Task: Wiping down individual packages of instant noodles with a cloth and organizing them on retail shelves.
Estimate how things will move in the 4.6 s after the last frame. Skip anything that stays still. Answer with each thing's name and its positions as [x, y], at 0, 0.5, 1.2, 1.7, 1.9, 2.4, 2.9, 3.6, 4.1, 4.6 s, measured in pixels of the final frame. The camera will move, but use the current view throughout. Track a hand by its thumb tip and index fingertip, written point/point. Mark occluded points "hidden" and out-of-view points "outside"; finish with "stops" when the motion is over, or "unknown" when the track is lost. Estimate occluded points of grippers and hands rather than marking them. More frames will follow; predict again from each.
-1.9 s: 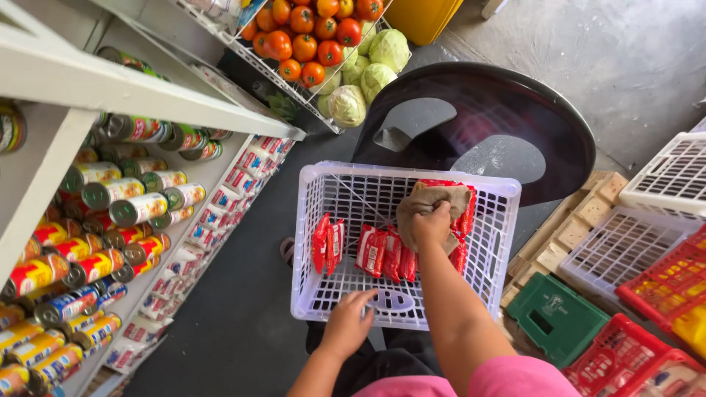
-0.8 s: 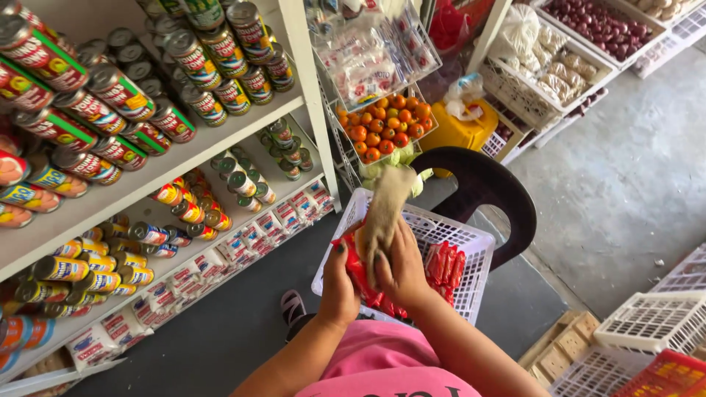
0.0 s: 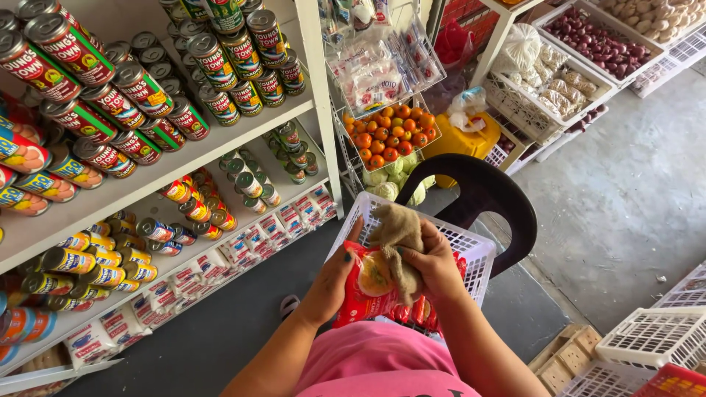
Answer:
beige cloth: [398, 240] [422, 241] [376, 275] [425, 262] [379, 225] [375, 299] [310, 281] [281, 286] [296, 208] [96, 189]
red chicken noodle packet: [368, 281] [375, 283] [365, 306] [359, 276] [349, 248] [357, 229] [342, 236] [262, 234] [162, 210] [10, 131]
left hand: [352, 255]/[366, 222] [372, 284]/[380, 273] [379, 319]/[383, 313] [353, 288]/[361, 254] [370, 264]/[361, 225] [347, 253]/[321, 220] [342, 273]/[327, 242] [218, 239]/[249, 214] [92, 206]/[133, 181] outside
right hand: [398, 252]/[401, 223] [423, 247]/[428, 218] [376, 280]/[389, 277] [456, 239]/[428, 223] [374, 283]/[370, 239] [386, 263]/[392, 220] [331, 311]/[312, 267] [293, 326]/[261, 320] [227, 219]/[203, 179] [109, 182]/[107, 95]

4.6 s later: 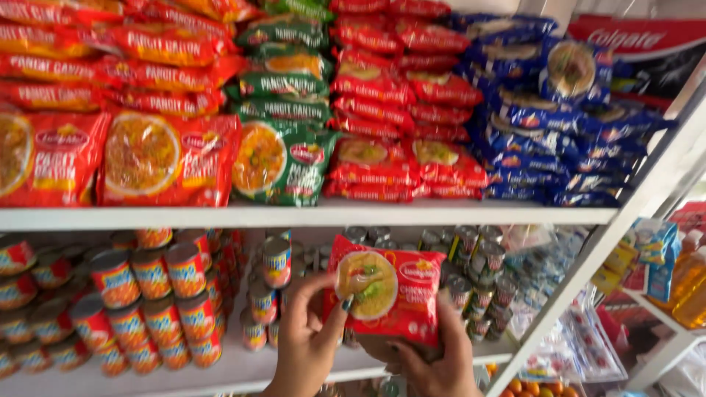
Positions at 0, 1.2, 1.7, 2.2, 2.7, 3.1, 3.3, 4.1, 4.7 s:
beige cloth: [392, 351] [456, 187] outside outside outside outside outside outside outside
red chicken noodle packet: [386, 291] [421, 91] hidden hidden hidden hidden hidden hidden hidden
left hand: [345, 313]/[334, 280] [401, 103]/[413, 76] outside outside outside outside outside outside outside
right hand: [401, 349]/[448, 292] [440, 98]/[466, 69] outside outside outside outside outside outside outside

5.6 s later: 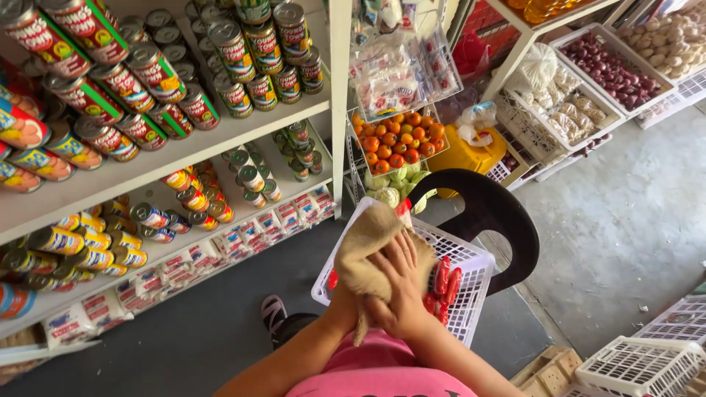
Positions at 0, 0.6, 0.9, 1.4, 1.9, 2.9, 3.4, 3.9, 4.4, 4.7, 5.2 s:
beige cloth: [370, 248] [419, 247] [423, 238] [367, 254] [429, 249] [355, 248] [380, 280] [289, 275] [24, 7] outside outside
red chicken noodle packet: [397, 215] [382, 272] [384, 272] [378, 207] [387, 240] [340, 259] [303, 244] [214, 224] outside outside outside
left hand: [370, 269]/[373, 250] [379, 279]/[381, 267] [375, 277]/[379, 265] [334, 254]/[373, 226] [374, 257]/[345, 209] [350, 268]/[361, 252] [262, 249]/[291, 231] [171, 211]/[200, 207] outside outside outside
right hand: [368, 296]/[371, 246] [417, 237]/[416, 228] [426, 240]/[431, 229] [360, 293]/[375, 227] [429, 243]/[424, 236] [354, 266]/[354, 217] [387, 254]/[370, 247] [270, 254]/[270, 213] outside outside outside

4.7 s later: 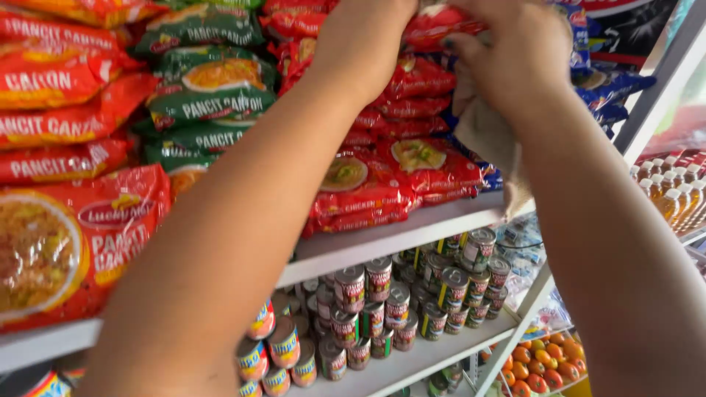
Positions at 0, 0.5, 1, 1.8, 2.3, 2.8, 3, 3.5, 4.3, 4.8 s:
beige cloth: [491, 138] [494, 115] [523, 255] outside outside outside outside outside outside outside
red chicken noodle packet: [439, 24] [407, 30] hidden hidden hidden hidden hidden hidden hidden hidden
left hand: [404, 23]/[405, 18] [372, 49]/[388, 36] [488, 188]/[489, 169] outside outside outside outside outside outside outside
right hand: [461, 46]/[458, 4] [436, 59]/[429, 23] [624, 262]/[666, 211] outside outside outside outside outside outside outside

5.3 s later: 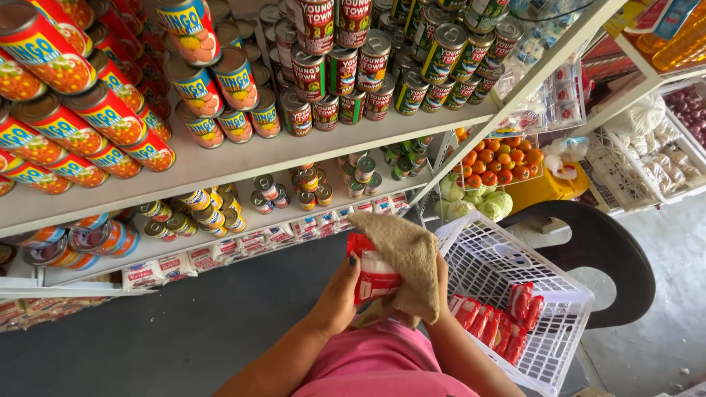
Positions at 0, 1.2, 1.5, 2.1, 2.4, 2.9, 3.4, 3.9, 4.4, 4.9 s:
beige cloth: [406, 262] [408, 245] [428, 272] [369, 269] [387, 267] [383, 280] [401, 247] [336, 276] [380, 236] [378, 267]
red chicken noodle packet: [373, 268] [386, 254] [391, 251] [359, 270] [360, 295] [349, 305] [337, 303] [345, 322] [349, 294] [362, 205]
left hand: [351, 258]/[375, 242] [353, 256]/[358, 221] [346, 241]/[358, 208] [345, 226]/[388, 224] [370, 287]/[366, 221] [363, 297]/[377, 265] [346, 302]/[356, 280] [353, 330]/[361, 285] [333, 269]/[322, 225] [348, 214]/[325, 190]
right hand: [439, 256]/[436, 240] [432, 221]/[402, 217] [423, 239]/[417, 234] [365, 317]/[360, 266] [394, 238]/[380, 224] [373, 252]/[367, 243] [421, 213]/[410, 205] [353, 266]/[353, 274] [370, 266]/[367, 229] [374, 260]/[363, 201]

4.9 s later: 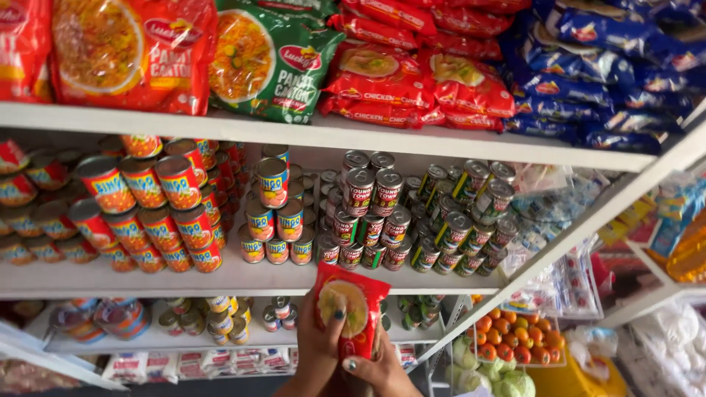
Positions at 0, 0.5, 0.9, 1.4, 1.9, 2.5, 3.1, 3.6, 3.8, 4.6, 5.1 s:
beige cloth: [353, 380] [424, 294] [421, 139] [455, 20] [447, 20] [438, 378] outside outside outside [457, 394] outside
red chicken noodle packet: [347, 312] [368, 271] [423, 70] outside outside hidden hidden hidden hidden hidden hidden
red chicken noodle packet: hidden hidden hidden hidden hidden hidden hidden outside outside [425, 370] [422, 369]
left hand: [340, 320]/[327, 293] [352, 281]/[348, 233] [408, 13]/outside outside outside [416, 334]/[433, 323] outside outside outside [421, 350]/[434, 349] [417, 324]/[417, 331]
right hand: [350, 371]/[356, 312] [406, 309]/[411, 306] [438, 114]/[464, 71] outside outside outside/[451, 387] outside outside outside outside/[449, 384] outside/[441, 380]

